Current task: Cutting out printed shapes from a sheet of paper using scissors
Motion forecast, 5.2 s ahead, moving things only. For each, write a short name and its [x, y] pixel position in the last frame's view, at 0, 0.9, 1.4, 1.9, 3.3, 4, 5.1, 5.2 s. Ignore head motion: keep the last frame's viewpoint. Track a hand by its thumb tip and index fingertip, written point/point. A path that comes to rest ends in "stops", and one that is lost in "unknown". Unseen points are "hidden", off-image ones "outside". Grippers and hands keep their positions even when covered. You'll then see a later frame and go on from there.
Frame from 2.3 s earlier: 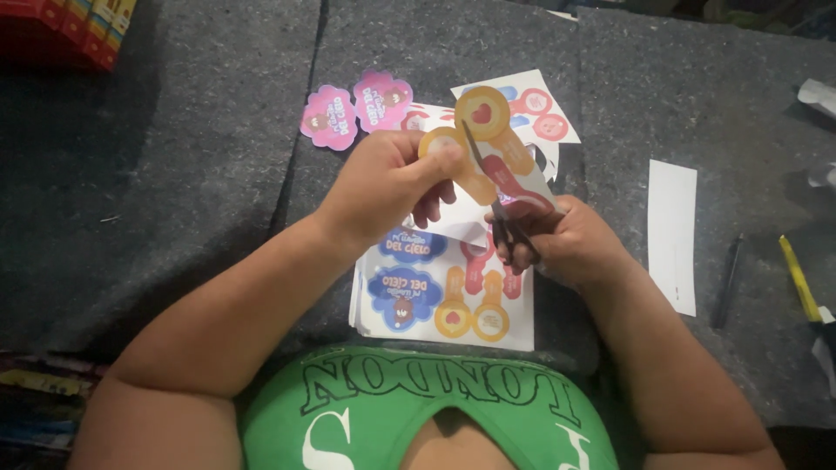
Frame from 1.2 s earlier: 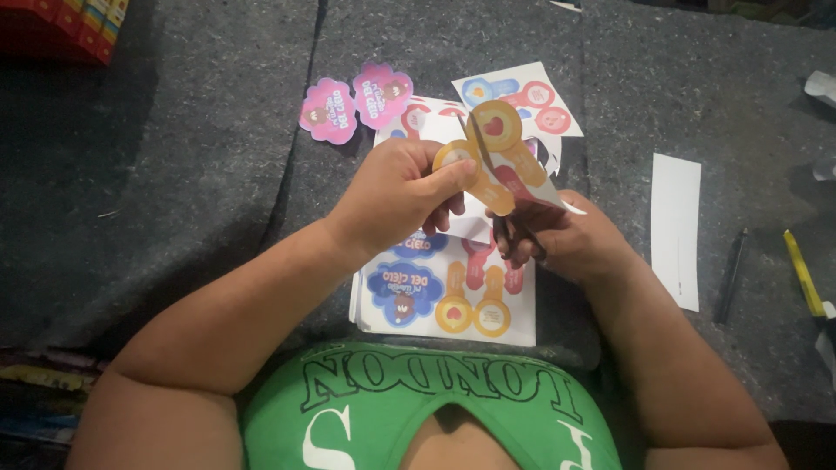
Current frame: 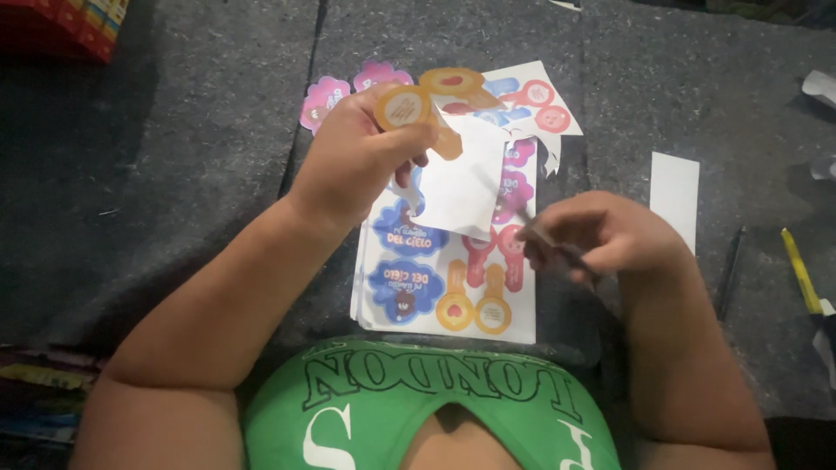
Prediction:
black-handled scissors: [533, 230] [538, 186] [542, 182] [560, 173] [515, 188] [502, 198] stops
partly cut printed sheet with red shapes: [457, 146] [470, 193] [486, 174] [505, 159] [448, 115] [463, 136] [469, 151] [471, 154]
yellow double paper cutout: [432, 102] [461, 134] [500, 102] [517, 87] [471, 40] [504, 70] [495, 80] [497, 81]
left hand: [430, 131]/[425, 146] [454, 170]/[446, 164] [415, 99]/[410, 94] [512, 186]/[493, 171] [463, 152]/[460, 129] [476, 176]/[468, 140] [482, 172]/[477, 148] [482, 171]/[476, 149]
right hand: [567, 279]/[526, 248] [557, 257]/[517, 200] [557, 246]/[512, 181] [564, 238]/[538, 170] [534, 239]/[502, 192] [520, 252]/[503, 206] [516, 253]/[495, 212] [512, 252]/[491, 211]

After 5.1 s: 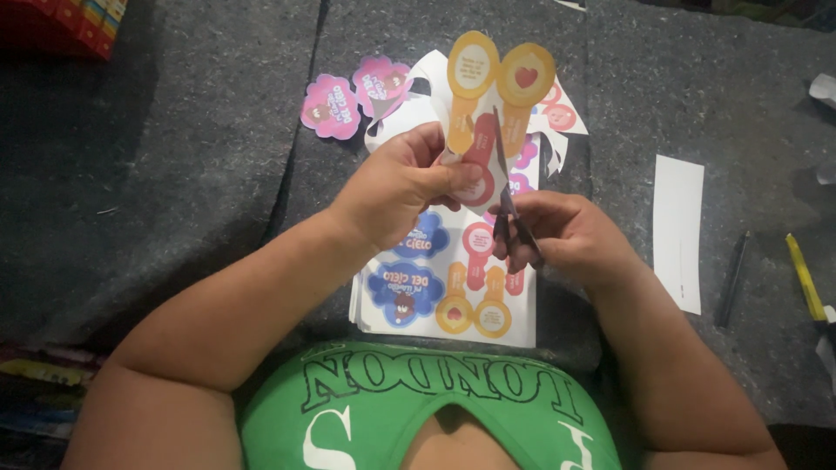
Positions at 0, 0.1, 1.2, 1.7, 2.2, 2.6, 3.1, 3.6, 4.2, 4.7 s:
black-handled scissors: [506, 196] [505, 196] [507, 198] [511, 201] [509, 201] [510, 218] stops
yellow double paper cutout: [498, 82] [499, 84] [494, 87] [500, 99] [498, 97] [494, 93] [477, 91] stops
left hand: [483, 176]/[478, 151] [483, 174]/[478, 152] [472, 166]/[458, 144] [489, 176]/[473, 153] [484, 173]/[466, 151] [485, 171]/[471, 148] [489, 173]/[464, 156] stops
right hand: [518, 257]/[496, 215] [513, 256]/[492, 214] [513, 254]/[497, 221] [534, 261]/[501, 226] [517, 255]/[500, 221] [511, 251]/[499, 217] [503, 251]/[492, 213] stops

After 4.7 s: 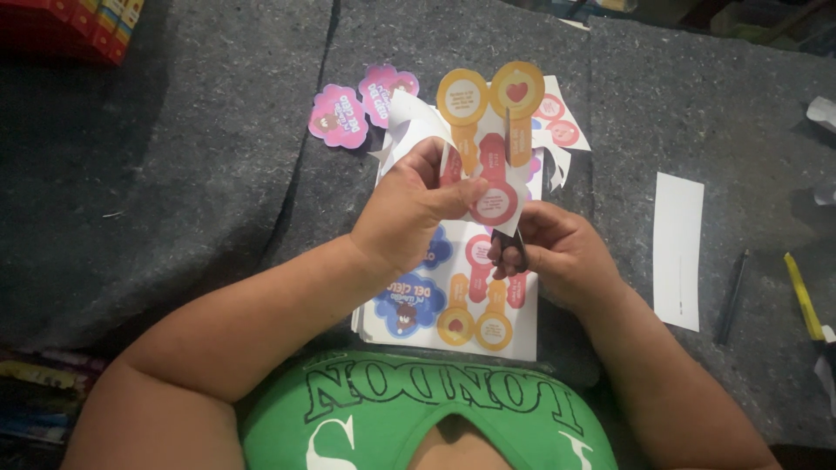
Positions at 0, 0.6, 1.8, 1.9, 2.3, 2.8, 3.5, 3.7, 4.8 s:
black-handled scissors: [508, 235] [508, 208] [504, 205] [504, 205] [505, 210] [506, 208] [506, 209] [503, 209] [554, 137]
partly cut printed sheet with red shapes: [479, 164] [471, 158] [442, 140] [441, 140] [452, 161] [452, 165] [449, 159] [438, 141] [491, 119]
yellow double paper cutout: [490, 106] [495, 104] [501, 112] [501, 112] [517, 154] [519, 164] [491, 172] stops
left hand: [492, 185]/[474, 168] [490, 178]/[470, 157] [447, 168]/[454, 128] [442, 169]/[451, 126] [461, 207]/[467, 165] [459, 218]/[472, 175] [446, 214]/[457, 167] [433, 180]/[434, 141] [503, 170]/[496, 138]
right hand: [502, 258]/[496, 222] [509, 256]/[501, 222] [515, 262]/[501, 227] [515, 262]/[503, 228] [511, 267]/[495, 224] [515, 263]/[505, 225] [517, 254]/[492, 220] [521, 262]/[492, 243] [521, 179]/[555, 125]

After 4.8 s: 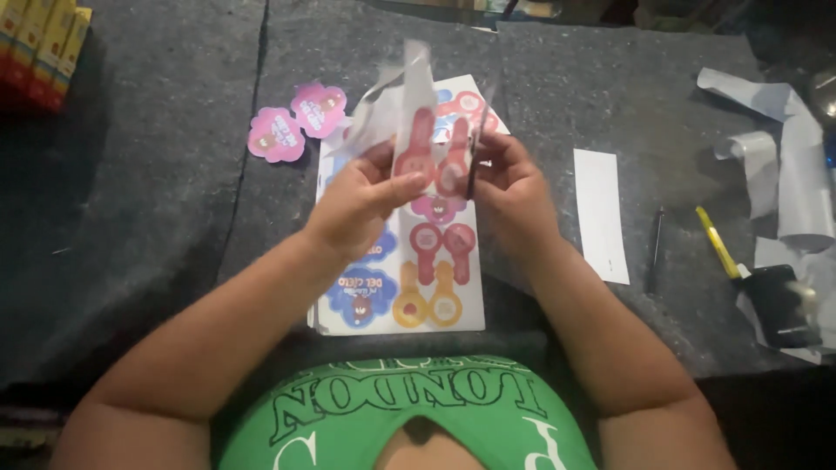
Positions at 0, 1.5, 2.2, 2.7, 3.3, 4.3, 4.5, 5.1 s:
black-handled scissors: [475, 146] [492, 189] [493, 187] [455, 193] [446, 184] stops
right hand: [454, 184]/[475, 136] [481, 231]/[482, 197] [484, 235]/[482, 197] [450, 241]/[445, 202] [433, 234]/[433, 189] stops

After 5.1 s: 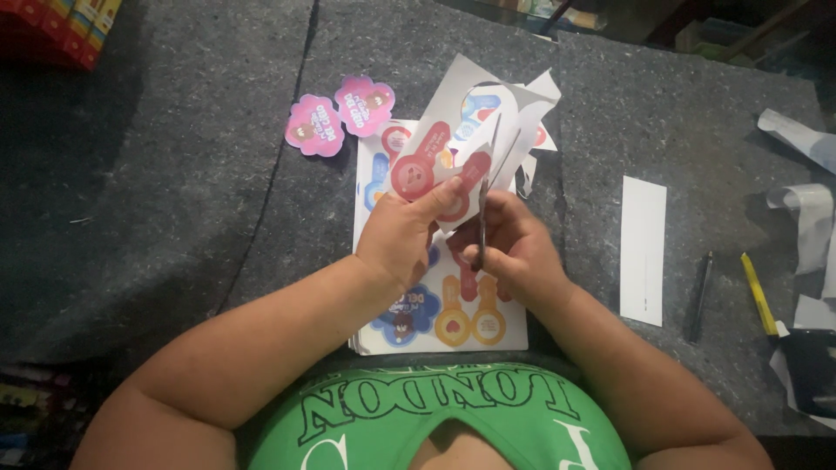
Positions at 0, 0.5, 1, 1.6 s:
right hand: [457, 252]/[467, 199] [462, 248]/[470, 201] [462, 251]/[470, 204] [470, 255]/[471, 219]

